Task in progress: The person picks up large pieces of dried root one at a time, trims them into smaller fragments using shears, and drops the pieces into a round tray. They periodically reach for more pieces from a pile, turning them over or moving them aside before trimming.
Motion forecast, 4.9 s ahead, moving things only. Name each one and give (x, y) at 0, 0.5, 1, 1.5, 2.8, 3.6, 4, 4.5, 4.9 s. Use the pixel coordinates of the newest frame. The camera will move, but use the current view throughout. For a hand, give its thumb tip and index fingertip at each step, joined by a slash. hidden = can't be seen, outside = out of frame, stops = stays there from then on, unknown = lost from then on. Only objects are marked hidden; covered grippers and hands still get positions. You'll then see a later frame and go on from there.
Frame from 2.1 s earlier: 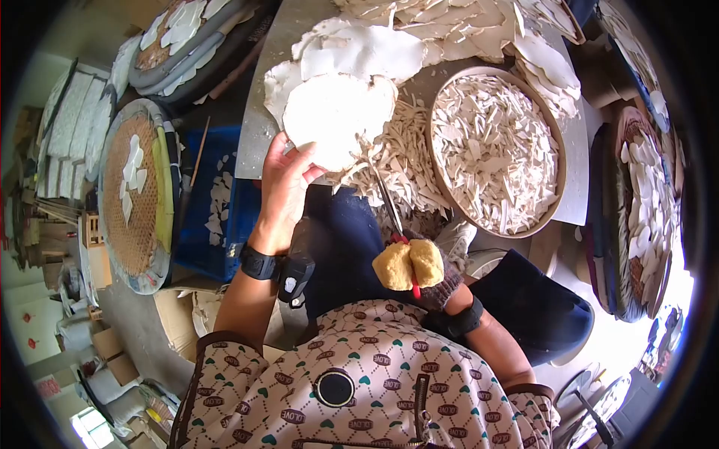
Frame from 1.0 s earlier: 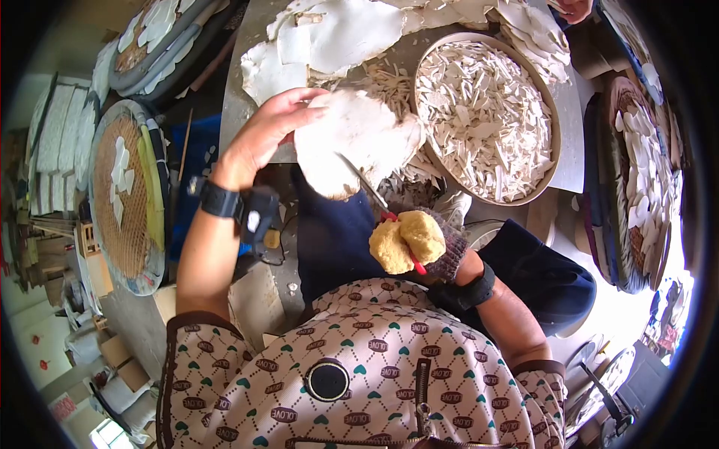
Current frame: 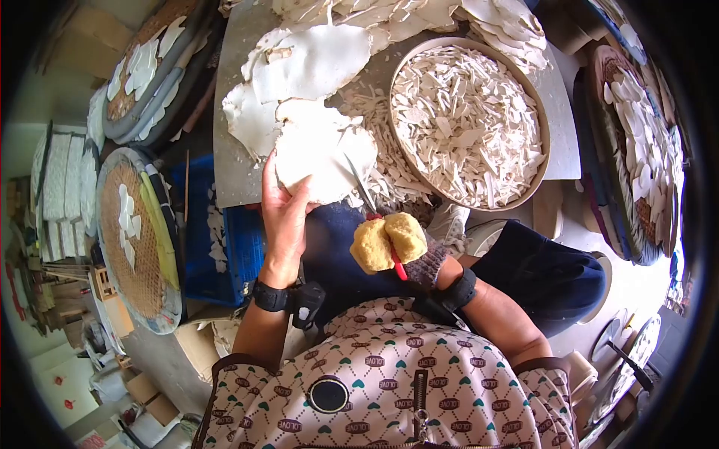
shears with padded yellow handles: (375, 216) (377, 219) (380, 253) (399, 208) (404, 210) (398, 218) (378, 228) stops
large lobed white root slice: (320, 152) (269, 97) (256, 116) (256, 116) (256, 116) (256, 116) (256, 116) (256, 116) (254, 122)
small rounded white root fragment: hidden (359, 140) (362, 139) (371, 157) (381, 169) (366, 179) (319, 195) hidden hidden
left hand: (311, 179)/(286, 149) (263, 121)/(237, 98) (355, 136)/(350, 130) (367, 165)/(348, 139) (372, 169)/(365, 146) (360, 173)/(361, 162) (315, 187)/(320, 179) (239, 124)/(224, 118) (236, 123)/(227, 118)
right hand: (382, 240)/(364, 228) (380, 256)/(372, 233) (379, 278)/(372, 256) (402, 226)/(389, 214) (392, 241)/(383, 227) (391, 235)/(380, 233) (379, 260)/(372, 244) (382, 257)/(373, 248) (379, 269)/(374, 256)

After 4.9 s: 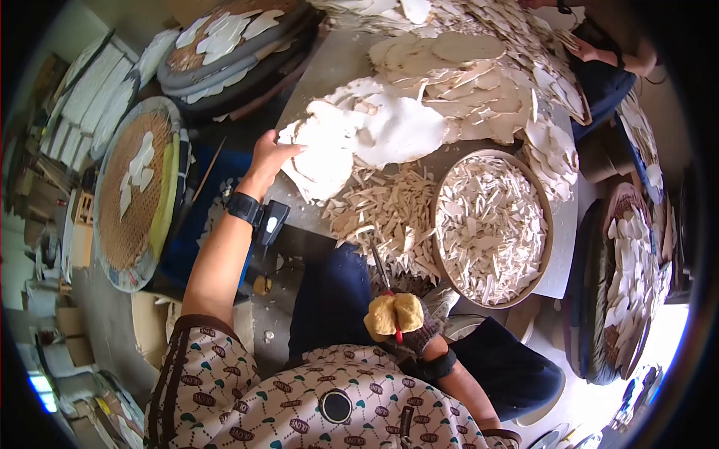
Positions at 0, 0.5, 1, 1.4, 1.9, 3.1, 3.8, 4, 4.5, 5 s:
large lobed white root slice: (319, 153) (204, 270) hidden hidden hidden hidden hidden hidden hidden hidden
smooth greyish root slice: (466, 47) (466, 47) (466, 47) (466, 47) (469, 56) (406, 81) stops
large round white root slice: hidden hidden hidden hidden hidden (376, 189) (410, 208) (411, 208) (422, 215) (411, 222)
left hand: (306, 146)/(296, 135) (186, 278)/(186, 274) (205, 200)/(212, 188) (434, 68)/(437, 82) (467, 65)/(468, 74) (342, 209)/(330, 186) (373, 238)/(354, 205) (374, 235)/(355, 204) (382, 241)/(368, 208) (369, 215)/(370, 197)
right hand: (377, 324)/(376, 312) (377, 321)/(376, 310) (379, 326)/(379, 321) (403, 308)/(391, 306) (387, 321)/(387, 312) (385, 323)/(382, 314) (386, 314)/(379, 293) (379, 317)/(375, 298) (385, 311)/(380, 292) (390, 313)/(385, 299)

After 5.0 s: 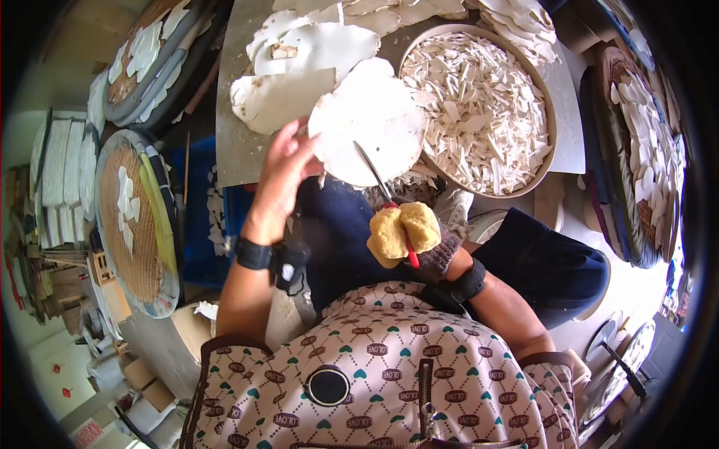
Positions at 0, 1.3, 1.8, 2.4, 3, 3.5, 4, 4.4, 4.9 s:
shears with padded yellow handles: (392, 205) (377, 193) (378, 192) (381, 212) (407, 196) (396, 188) (392, 188) (389, 184) (398, 190)
large round white root slice: (366, 125) (317, 108) (327, 110) (296, 75) stops
small angular white root fragment: hidden hidden hidden (378, 123) (343, 113) (358, 131) (358, 136) (364, 145) (368, 160)
left hand: (319, 136)/(318, 118) (325, 141)/(308, 120) (333, 143)/(321, 122) (257, 82)/(235, 70) (335, 119)/(336, 113) (359, 139)/(348, 121) (355, 144)/(339, 117) (360, 151)/(350, 122) (361, 168)/(361, 136)
right hand: (391, 236)/(381, 222) (383, 221)/(368, 202) (385, 212)/(368, 199) (386, 255)/(373, 229) (407, 219)/(395, 207) (389, 216)/(378, 199) (381, 225)/(377, 200) (375, 222)/(371, 205) (387, 213)/(381, 207)

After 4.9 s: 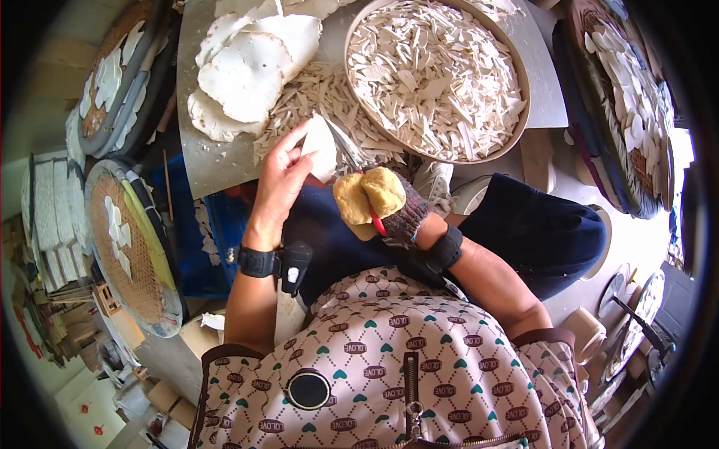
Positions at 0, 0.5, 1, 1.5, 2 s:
shears with padded yellow handles: (361, 172) (360, 173) (336, 192) (344, 204) (358, 199)
small angular white root fragment: (320, 147) (293, 139) (238, 183) hidden hidden
left hand: (317, 156)/(314, 124) (285, 145)/(271, 124) (230, 180)/(228, 164) (208, 129)/(197, 133) (211, 130)/(214, 120)
right hand: (352, 198)/(347, 193) (360, 196)/(349, 190) (345, 228)/(339, 208) (352, 239)/(347, 228) (362, 229)/(357, 222)

